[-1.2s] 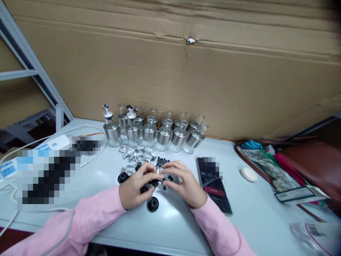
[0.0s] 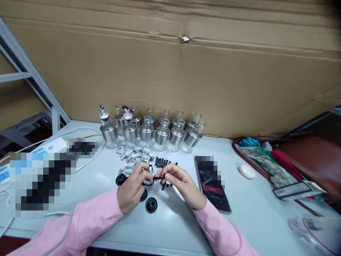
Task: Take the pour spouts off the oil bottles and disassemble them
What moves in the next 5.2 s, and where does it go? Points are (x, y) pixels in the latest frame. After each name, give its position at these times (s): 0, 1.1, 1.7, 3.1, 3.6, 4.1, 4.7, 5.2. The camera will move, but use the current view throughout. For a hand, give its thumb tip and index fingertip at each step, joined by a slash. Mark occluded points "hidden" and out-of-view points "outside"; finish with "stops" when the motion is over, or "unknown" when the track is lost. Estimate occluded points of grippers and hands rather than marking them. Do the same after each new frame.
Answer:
silver pour spout: (148, 175) (147, 175) (151, 178) (151, 180) (153, 184) (154, 187) (155, 179) (167, 167)
small black spout lever: (159, 178) (156, 179) (161, 177) (161, 177) (160, 180) (160, 183) (163, 174) (174, 161)
left hand: (139, 187)/(150, 184) (151, 179)/(151, 180) (151, 184)/(154, 168) (154, 186)/(160, 167) (155, 191)/(160, 167) (157, 195)/(164, 171) (157, 191)/(158, 160) (150, 127)/(148, 117)
right hand: (165, 174)/(163, 176) (158, 180)/(159, 173) (163, 175)/(163, 170) (161, 175)/(161, 170) (161, 177)/(159, 173) (160, 185)/(162, 177) (160, 181)/(164, 170) (173, 166)/(173, 158)

